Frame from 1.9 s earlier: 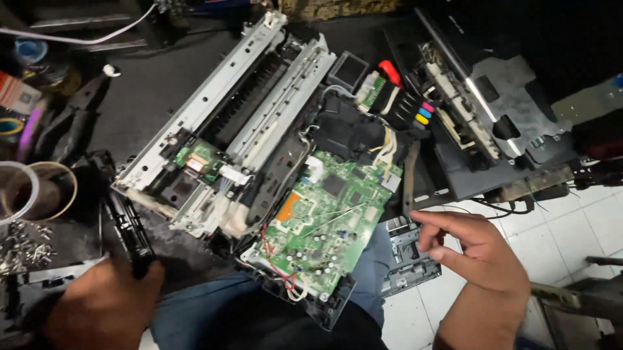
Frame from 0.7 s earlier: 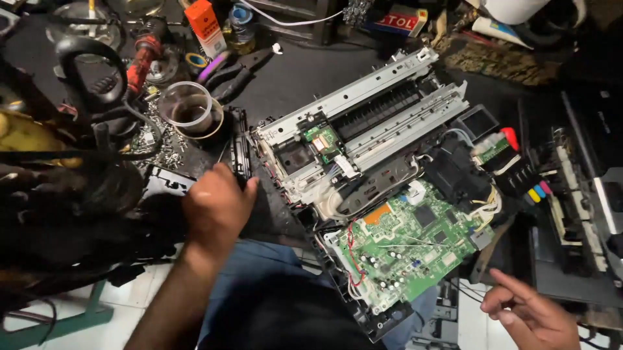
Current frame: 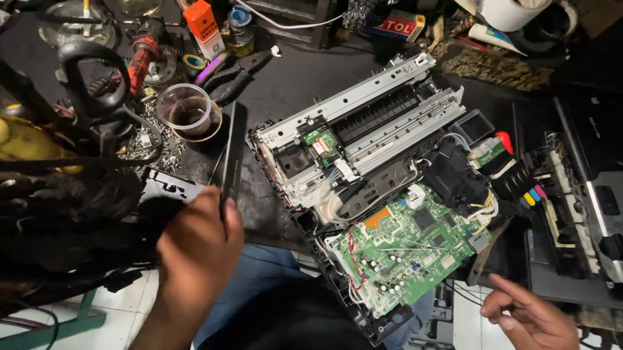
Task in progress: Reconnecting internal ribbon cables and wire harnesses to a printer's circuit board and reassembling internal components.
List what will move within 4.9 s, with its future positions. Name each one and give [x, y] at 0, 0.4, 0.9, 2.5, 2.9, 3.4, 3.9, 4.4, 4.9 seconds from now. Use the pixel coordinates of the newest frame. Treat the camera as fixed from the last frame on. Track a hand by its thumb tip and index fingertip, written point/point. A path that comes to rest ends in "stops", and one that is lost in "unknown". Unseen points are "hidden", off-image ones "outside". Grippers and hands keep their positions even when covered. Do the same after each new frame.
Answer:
long black plastic strip: [232, 160] [495, 340] outside outside [447, 338] [444, 346] outside [361, 302] [383, 294]
open printer chassis with green circuit board: [375, 187] [375, 187] [375, 187] hidden [356, 171] [377, 162] stops
left hand: [233, 202]/[208, 207] outside/[418, 333] outside/[425, 330] unknown
right hand: [499, 318]/[500, 276] outside/[584, 295] [559, 307]/[541, 284] [460, 329]/[459, 300] [455, 308]/[446, 279] [455, 317]/[432, 280] outside [377, 300]/[352, 287] [407, 300]/[407, 292]

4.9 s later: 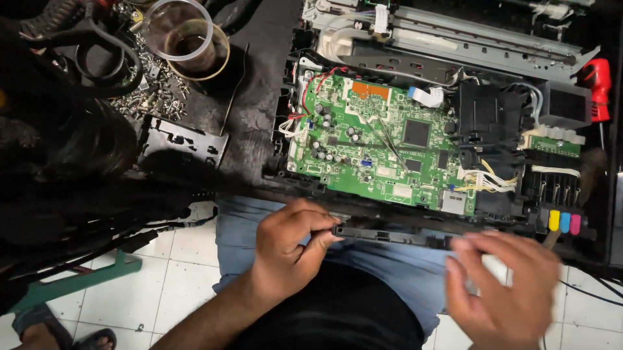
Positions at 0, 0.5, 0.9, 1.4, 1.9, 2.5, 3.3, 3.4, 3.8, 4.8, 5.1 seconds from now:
long black plastic strip: [428, 240] [428, 232] [418, 238] [419, 227] [430, 219] [421, 207] [422, 206] [418, 207] [420, 208] [444, 209] [416, 211]
left hand: [338, 230]/[334, 225] [330, 219]/[328, 216] [320, 215]/[322, 201] [345, 213]/[316, 199] [347, 194]/[331, 176] [352, 184]/[343, 181] [351, 186]/[336, 185] [351, 186]/[335, 186] [352, 191]/[336, 185] [377, 195]/[361, 181] [333, 200]/[322, 182]
right hand: [454, 248]/[459, 238] [500, 240]/[525, 233] [499, 251]/[514, 247] [500, 245]/[518, 241] [517, 242]/[537, 235] [503, 221]/[519, 216] [507, 226]/[522, 218] [500, 228]/[517, 219] [502, 224]/[516, 223] [491, 223]/[558, 218] [495, 225]/[558, 220]

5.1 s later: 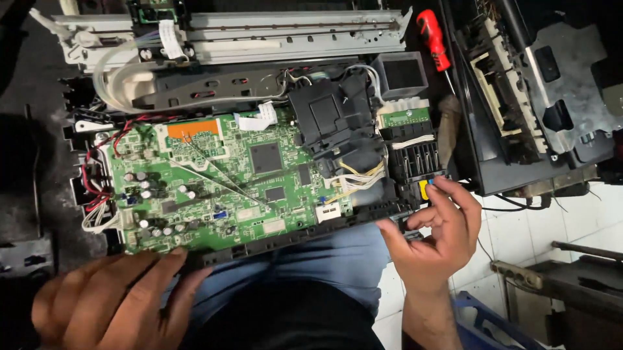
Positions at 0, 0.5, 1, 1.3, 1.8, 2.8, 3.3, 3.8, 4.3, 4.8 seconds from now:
long black plastic strip: [297, 236] [305, 242] [302, 248] [300, 240] [308, 235] [312, 237] [309, 235] [283, 237] [287, 231] [277, 237]
left hand: [205, 263]/[177, 254] [205, 262]/[191, 244] [195, 261]/[196, 240] [196, 258]/[200, 247] [226, 264]/[196, 246] [230, 263]/[125, 243] [219, 270]/[9, 235] [184, 287]/[5, 223] [104, 263]/[12, 216] [99, 265]/[9, 219]
right hand: [381, 212]/[426, 192] [368, 218]/[424, 191] [365, 213]/[377, 200] [359, 216]/[379, 194] [364, 229]/[469, 177] [328, 238]/[477, 188] [331, 238]/[468, 178] [249, 261]/[436, 213] [248, 253]/[401, 198] [204, 252]/[336, 206]

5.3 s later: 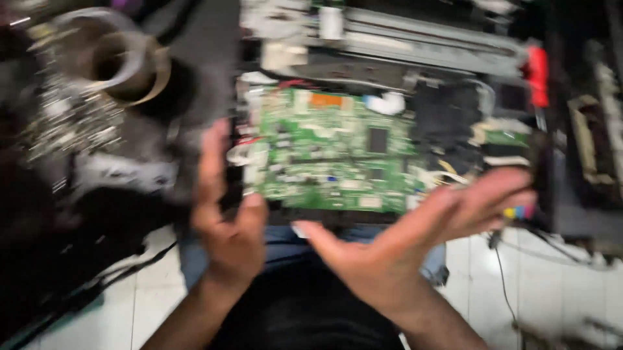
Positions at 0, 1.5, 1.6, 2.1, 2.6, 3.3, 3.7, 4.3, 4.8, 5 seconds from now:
long black plastic strip: [355, 219] [377, 219] [378, 220] [372, 220] [378, 221] stops
left hand: [252, 193]/[212, 135] [249, 196]/[204, 139] [250, 197]/[203, 139] [245, 196]/[197, 137] [239, 197]/[182, 138] [250, 204]/[196, 137] [250, 214]/[214, 142] [249, 214]/[200, 142] [249, 216]/[206, 140] [250, 209]/[205, 139]
right hand: [287, 227]/[452, 182] [423, 229]/outside [423, 228]/[621, 218] [369, 229]/[570, 209] [355, 223]/[527, 218] [467, 266]/[614, 287] [469, 256]/[575, 248] [458, 240]/[567, 232] [466, 255]/[577, 237] [469, 254]/[576, 236]

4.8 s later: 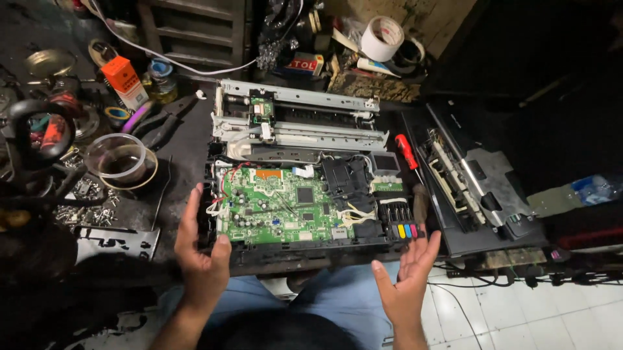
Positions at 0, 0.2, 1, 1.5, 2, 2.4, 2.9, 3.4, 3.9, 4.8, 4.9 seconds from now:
left hand: [222, 234]/[195, 189] [222, 235]/[194, 190] [231, 225]/[190, 172] [226, 226]/[200, 173] [228, 222]/[198, 163] [227, 221]/[189, 167] [222, 234]/[194, 180] [223, 230]/[198, 179] [222, 222]/[181, 167] [220, 232]/[196, 183] [219, 235]/[195, 196]
right hand: [378, 259]/[437, 233] [381, 259]/[438, 233] [404, 245]/[441, 218] [456, 257]/[463, 237] [364, 208]/[369, 193] [331, 223]/[343, 178] [417, 222]/[432, 184] [423, 222]/[429, 202] [426, 216]/[443, 183] [340, 199]/[348, 136] [371, 204]/[382, 139]

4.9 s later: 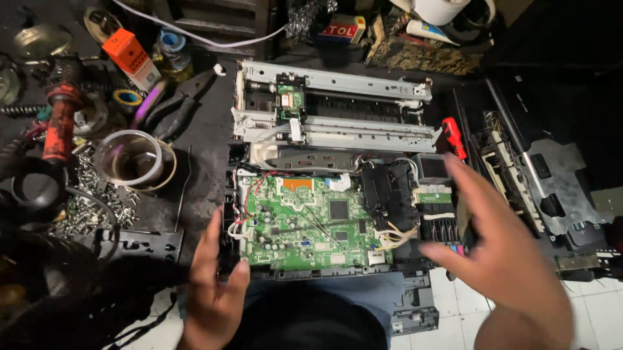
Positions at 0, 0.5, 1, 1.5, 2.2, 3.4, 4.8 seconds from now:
black plastic cover piece: [386, 192] [386, 192] [386, 192] [386, 192] [386, 192] [464, 217] [462, 264]
left hand: [243, 262]/[216, 217] [236, 278]/[220, 232] [234, 267]/[219, 220] [235, 269]/[220, 216] [235, 271]/[222, 212] [236, 271]/[190, 229] [303, 228]/[326, 226]
right hand: [422, 248]/[444, 164] [475, 294]/[509, 257] [362, 211]/[356, 170] [347, 188]/[340, 174] [402, 218]/[417, 187] [436, 230]/[457, 191] [438, 252]/[447, 226]

